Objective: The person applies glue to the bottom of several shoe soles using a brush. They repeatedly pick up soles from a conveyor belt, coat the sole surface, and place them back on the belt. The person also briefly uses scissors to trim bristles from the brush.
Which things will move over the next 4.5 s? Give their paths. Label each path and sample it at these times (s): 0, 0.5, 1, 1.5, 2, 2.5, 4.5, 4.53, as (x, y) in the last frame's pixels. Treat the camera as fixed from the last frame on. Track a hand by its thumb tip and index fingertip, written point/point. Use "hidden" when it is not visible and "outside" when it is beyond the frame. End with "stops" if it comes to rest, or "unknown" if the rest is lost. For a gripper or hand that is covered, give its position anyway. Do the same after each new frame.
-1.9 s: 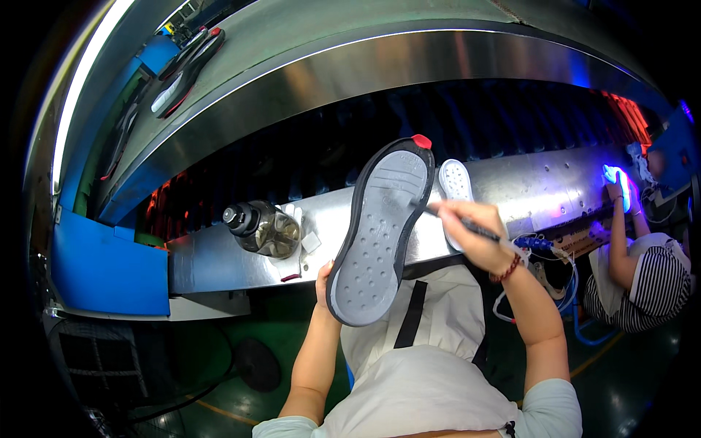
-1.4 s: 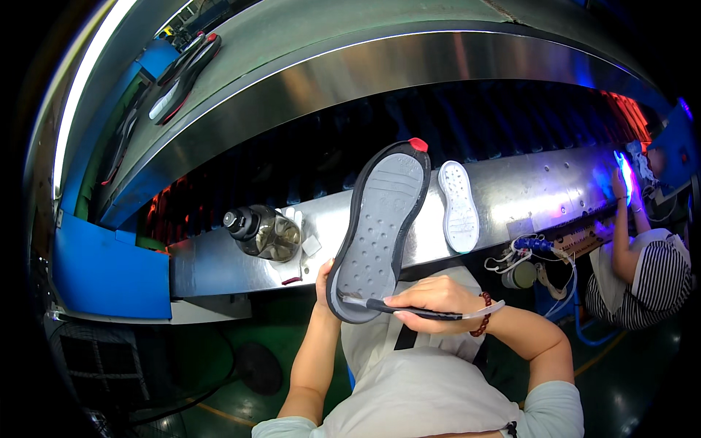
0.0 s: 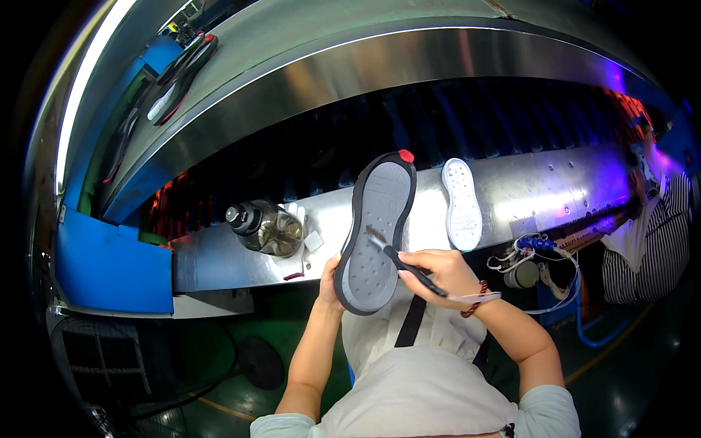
black and gray shoe sole with red tip: (377, 232) (352, 202) (206, 64) stops
black-handled glue brush with tube: (403, 263) (501, 201) (507, 210) (493, 215) (490, 227) (503, 207) (488, 236) (488, 235)
left hand: (337, 254)/(362, 246) (281, 266)/(309, 244) (279, 63)/(330, 39) (401, 258)/(396, 242) (454, 274)/(458, 250) (455, 270)/(459, 251) (363, 248)/(351, 232) (363, 249)/(351, 232)
right hand: (409, 273)/(407, 258) (527, 214)/(515, 209) (532, 220)/(518, 214) (520, 226)/(508, 217) (492, 212)/(492, 223) (489, 199)/(492, 201) (490, 245)/(493, 235) (490, 244)/(493, 235)

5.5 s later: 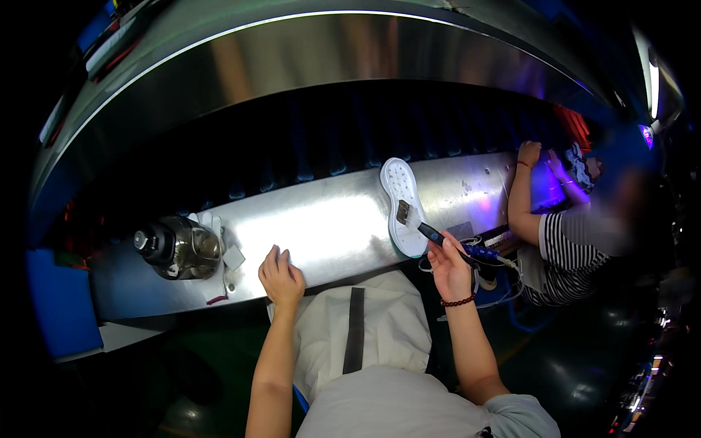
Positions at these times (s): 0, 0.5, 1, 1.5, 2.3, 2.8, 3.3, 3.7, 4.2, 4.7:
white shoe sole with teal tip: (403, 206) (403, 206) (403, 206) (406, 206) (391, 219) (376, 221) (374, 218) (376, 218) (373, 221) (370, 220)
black-handled glue brush with tube: (433, 234) (427, 234) (430, 237) (441, 252) (427, 261) (421, 257) (429, 254) (436, 250) (435, 254) (420, 261)
left hand: (289, 267)/(285, 253) (289, 265)/(284, 250) (290, 261)/(285, 249) (402, 239)/(404, 247) (390, 246)/(396, 249) (378, 246)/(383, 247) (374, 247)/(381, 247) (376, 249)/(383, 249) (377, 253)/(382, 252) (372, 249)/(381, 250)
right hand: (447, 243)/(442, 232) (444, 243)/(438, 234) (448, 247)/(442, 235) (441, 262)/(442, 249) (430, 275)/(430, 265) (425, 269)/(425, 260) (430, 265)/(433, 254) (436, 259)/(438, 248) (434, 267)/(440, 255) (423, 274)/(425, 262)

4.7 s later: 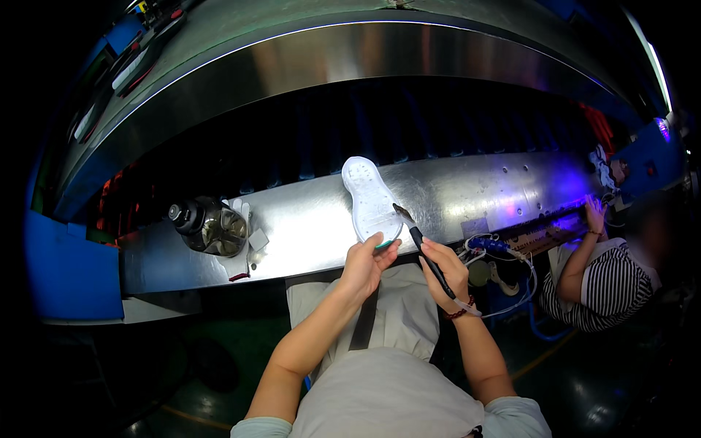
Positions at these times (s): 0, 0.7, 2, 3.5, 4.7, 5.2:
white shoe sole with teal tip: (370, 201) (373, 208) (355, 197) (355, 208) (351, 207) (342, 210)
black-handled glue brush with tube: (422, 245) (436, 235) (439, 239) (417, 249) (408, 242) (400, 241)
left hand: (379, 234)/(389, 237) (382, 241)/(389, 244) (367, 232)/(378, 234) (364, 241)/(372, 242) (362, 242)/(373, 243) (356, 237)/(364, 238)
right hand: (425, 259)/(426, 247) (440, 246)/(440, 234) (440, 252)/(444, 239) (421, 264)/(419, 254) (419, 269)/(412, 257) (412, 269)/(406, 254)

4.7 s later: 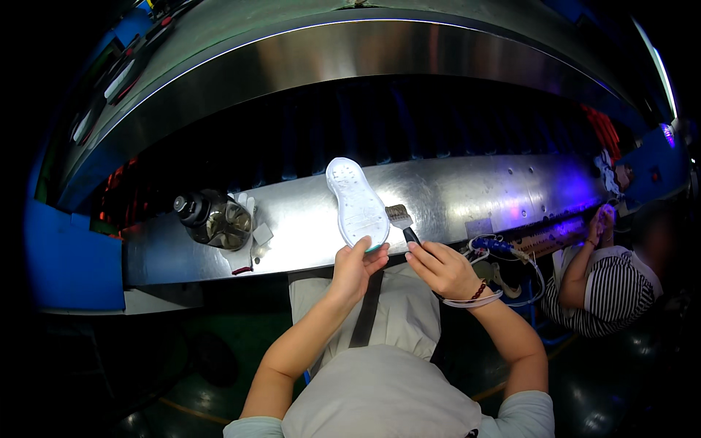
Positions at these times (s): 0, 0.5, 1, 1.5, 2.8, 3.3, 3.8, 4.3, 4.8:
white shoe sole with teal tip: (357, 203) (348, 205) (347, 205) (362, 205) (359, 205) (360, 204) (344, 209) stops
black-handled glue brush with tube: (413, 240) (406, 238) (413, 235) (434, 233) (405, 246) (410, 247) (397, 256) (344, 219) (330, 226)
left hand: (367, 239)/(378, 240) (362, 233)/(369, 234) (358, 235)/(367, 237) (370, 244)/(380, 246) (365, 246)/(375, 247) (366, 244)/(376, 245) (366, 257)/(381, 261) (344, 222)/(349, 218) (330, 230)/(336, 226)
right hand: (423, 267)/(417, 255) (417, 266)/(411, 251) (421, 254)/(416, 242) (450, 237)/(446, 230) (415, 277)/(409, 270) (417, 270)/(414, 262) (404, 274)/(404, 256) (370, 326)/(363, 302) (494, 243)/(494, 244)

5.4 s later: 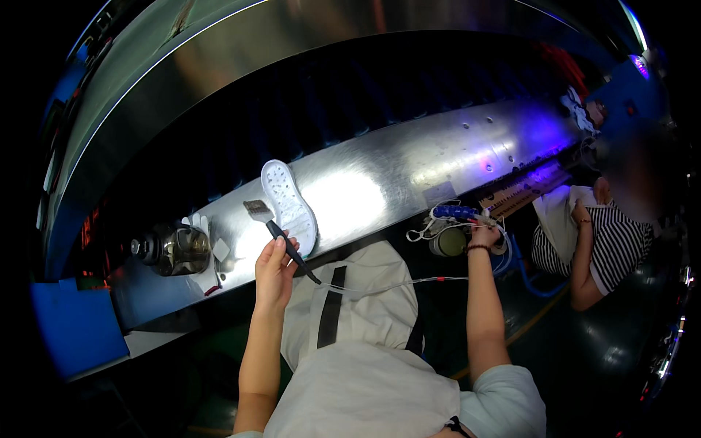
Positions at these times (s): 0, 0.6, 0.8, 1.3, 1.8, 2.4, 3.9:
black-handled glue brush with tube: (280, 235) (305, 248) (303, 258) (308, 264) (310, 263) (317, 267) (320, 282)
red snips with white loop: hidden (387, 266) (377, 245) (369, 230) (357, 248) (346, 251) (362, 239)
left hand: (278, 240)/(287, 234) (298, 252)/(316, 250) (294, 262)/(317, 264) (297, 268)/(321, 275) (297, 269)/(324, 275) (305, 273)/(331, 282) (309, 284)/(330, 297)
right hand: (479, 216)/(483, 217) (400, 254)/(388, 252) (388, 243)/(373, 239) (378, 245)/(366, 233) (358, 260)/(353, 240) (348, 264)/(346, 241) (364, 249)/(361, 236)

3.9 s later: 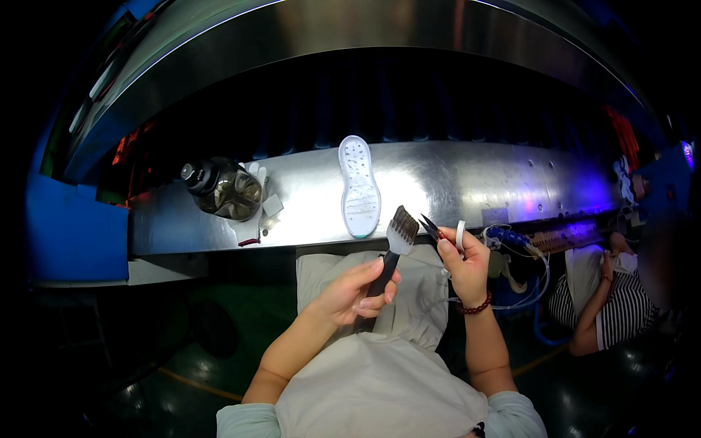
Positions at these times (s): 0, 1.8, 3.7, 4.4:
black-handled glue brush with tube: (390, 262) (393, 267) hidden (396, 279)
right hand: (438, 243)/(437, 231) (442, 246)/(438, 233) (443, 243)/(429, 235) (451, 238)/(438, 230)

